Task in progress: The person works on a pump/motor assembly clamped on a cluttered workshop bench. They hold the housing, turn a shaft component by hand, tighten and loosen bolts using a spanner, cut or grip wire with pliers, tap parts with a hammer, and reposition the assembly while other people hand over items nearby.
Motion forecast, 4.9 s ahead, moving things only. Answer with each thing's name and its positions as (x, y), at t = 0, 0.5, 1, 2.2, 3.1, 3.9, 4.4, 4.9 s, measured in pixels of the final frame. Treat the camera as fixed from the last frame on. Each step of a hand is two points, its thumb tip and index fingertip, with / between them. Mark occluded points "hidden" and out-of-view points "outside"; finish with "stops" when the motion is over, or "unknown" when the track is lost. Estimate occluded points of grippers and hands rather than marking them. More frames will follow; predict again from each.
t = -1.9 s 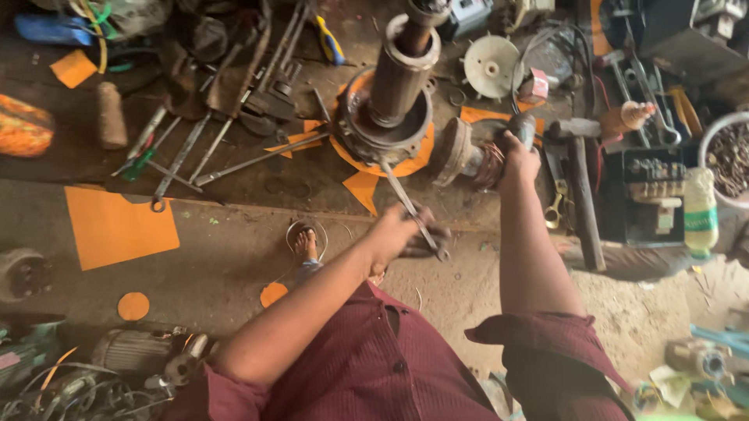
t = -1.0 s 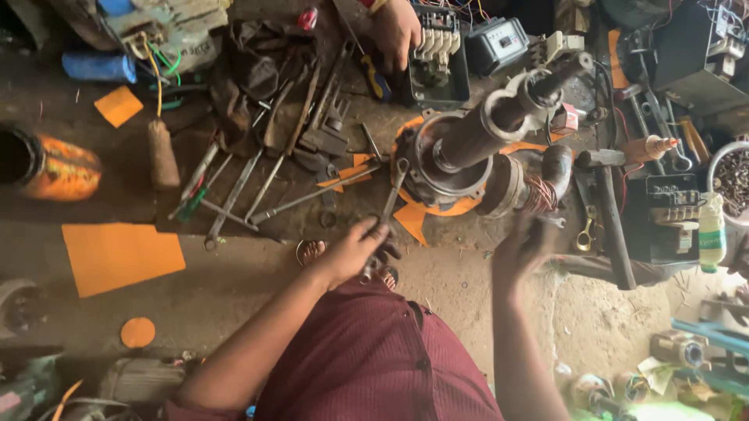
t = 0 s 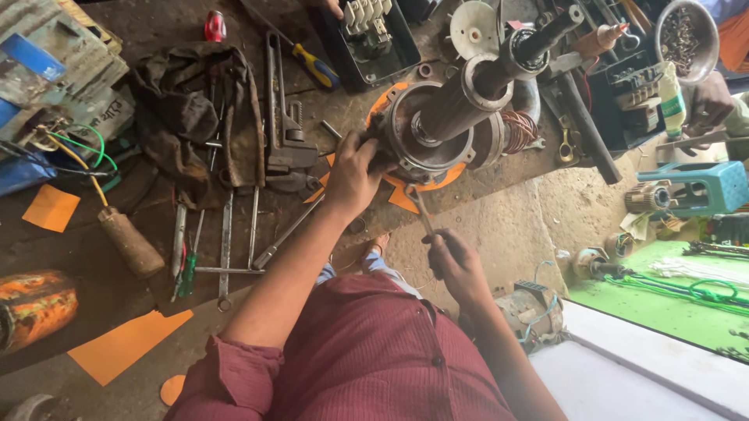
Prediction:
long steel ring spanner: (426, 222) (430, 197) (332, 204) (411, 204) (350, 192) (427, 191) (377, 190) (389, 189)
left hand: (391, 165)/(381, 146) (378, 160)/(372, 147) (355, 160)/(351, 143) (376, 156)/(368, 146) (358, 141)/(350, 139) (386, 157)/(375, 146) (389, 153)/(378, 138) (382, 155)/(378, 145)
right hand: (433, 240)/(424, 241) (428, 192)/(427, 205) (344, 224)/(346, 215) (419, 210)/(415, 209) (355, 176)/(351, 168) (421, 189)/(421, 195) (371, 183)/(364, 176) (388, 199)/(387, 200)

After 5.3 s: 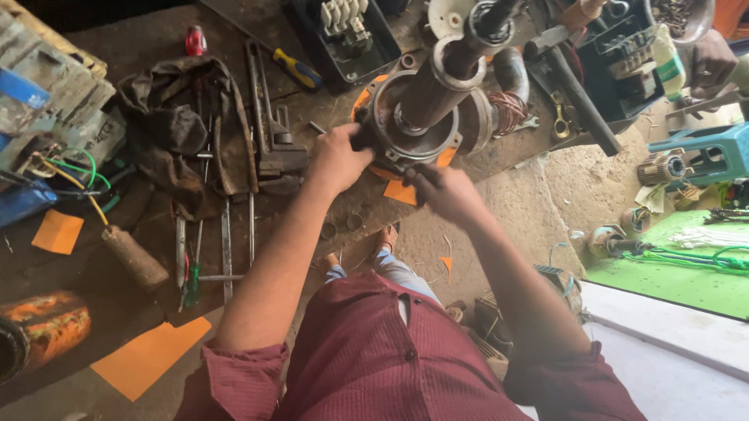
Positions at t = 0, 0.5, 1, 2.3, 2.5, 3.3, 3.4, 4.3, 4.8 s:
long steel ring spanner: (414, 179) (373, 191) (404, 182) (413, 179) (407, 184) (405, 181) (409, 179) (416, 211) (353, 210)
left hand: (372, 150)/(364, 136) (363, 151)/(360, 143) (369, 153)/(363, 137) (372, 153)/(362, 138) (373, 150)/(362, 134) (358, 181)/(347, 183) (376, 197)/(363, 197) (393, 189)/(413, 213) (359, 189)/(351, 224)
right hand: (408, 178)/(405, 187) (373, 202)/(370, 194) (405, 180)/(407, 180) (415, 174)/(420, 186) (408, 187)/(406, 197) (405, 176)/(408, 189) (408, 172)/(410, 187) (490, 111)/(497, 106) (467, 95)/(474, 89)

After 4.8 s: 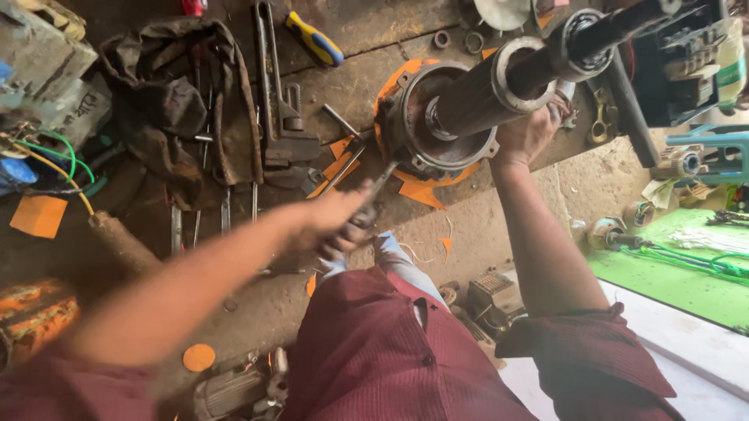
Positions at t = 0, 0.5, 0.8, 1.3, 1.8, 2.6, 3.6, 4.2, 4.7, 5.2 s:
long steel ring spanner: (365, 207) (367, 207) (405, 208) (421, 218) (430, 222) (400, 234) (335, 204) (297, 195) (401, 222) (430, 207)
left hand: (374, 184)/(362, 223) (371, 209)/(364, 198) (409, 196)/(409, 191) (422, 186)/(423, 184) (421, 186)/(430, 188) (388, 194)/(400, 226) (334, 190)/(348, 209) (312, 191)/(308, 196) (402, 209)/(390, 205) (422, 185)/(421, 191)
right hand: (505, 84)/(514, 79) (515, 89)/(522, 74) (509, 87)/(522, 76) (512, 84)/(520, 74) (523, 87)/(525, 78) (493, 107)/(512, 85) (482, 88)/(492, 64) (495, 93)/(506, 56) (476, 84)/(486, 44) (489, 78)/(494, 62)

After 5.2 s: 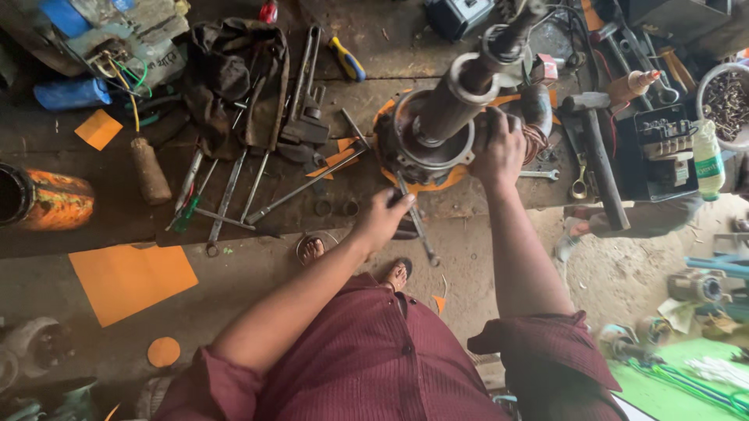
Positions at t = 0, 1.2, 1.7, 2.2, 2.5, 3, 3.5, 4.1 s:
long steel ring spanner: (415, 219) (458, 217) (458, 226) (441, 229) (416, 227) (405, 214) (356, 173) (398, 189)
left hand: (412, 196)/(411, 204) (458, 188)/(448, 208) (472, 209)/(460, 217) (457, 220)/(451, 227) (417, 211)/(424, 216) (411, 204)/(415, 207) (362, 158)/(361, 171) (401, 173)/(406, 188)
right hand: (482, 118)/(488, 107) (498, 120)/(515, 111) (506, 112)/(542, 104) (506, 115)/(529, 104) (493, 133)/(509, 122) (475, 115)/(490, 115) (483, 120)/(498, 119) (499, 126)/(515, 119)

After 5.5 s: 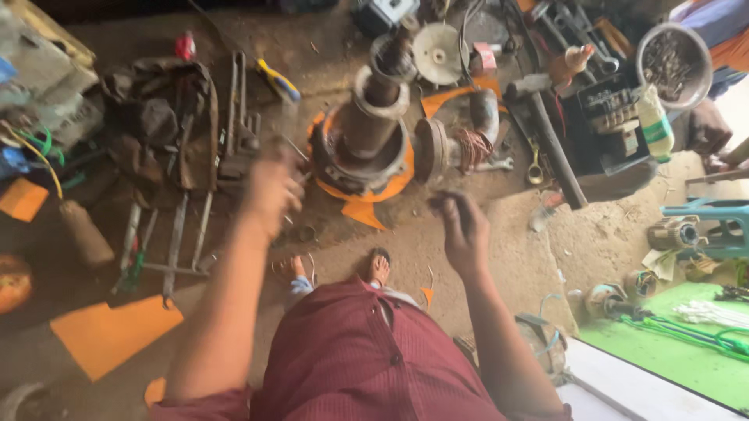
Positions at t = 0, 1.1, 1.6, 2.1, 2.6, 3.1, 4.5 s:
long steel ring spanner: (284, 158) (428, 151) (366, 211) (429, 172) (413, 212) (427, 174) (460, 190)
left hand: (284, 151)/(295, 168) (396, 117)/(333, 79) (394, 119)/(342, 105) (393, 118)/(340, 103) (392, 119)/(341, 102) (391, 120)/(336, 105) (393, 180)/(397, 147)
right hand: (448, 199)/(441, 193) (429, 146)/(439, 148) (380, 186)/(369, 192) (423, 167)/(427, 176) (410, 186)/(408, 193) (412, 167)/(415, 170) (396, 167)/(398, 151)

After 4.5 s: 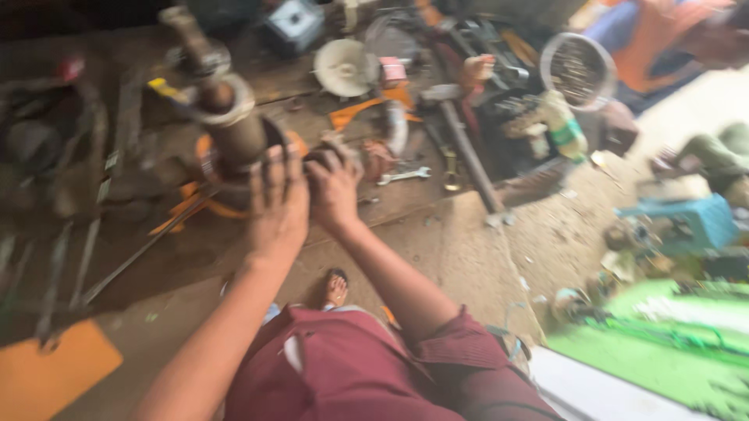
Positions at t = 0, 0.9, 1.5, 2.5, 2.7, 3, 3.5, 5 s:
left hand: (296, 194)/(296, 160) (295, 198)/(302, 174) (248, 272)/(245, 253) (238, 275)/(234, 262) (235, 259)/(232, 245) (233, 235)/(229, 220) (222, 226)/(219, 212) (224, 208)/(221, 206)
right hand: (301, 181)/(301, 165) (296, 180)/(299, 151) (296, 189)/(300, 156) (292, 185)/(297, 173) (292, 187)/(299, 175) (292, 196)/(301, 175) (298, 197)/(303, 170) (504, 60)/(511, 50)

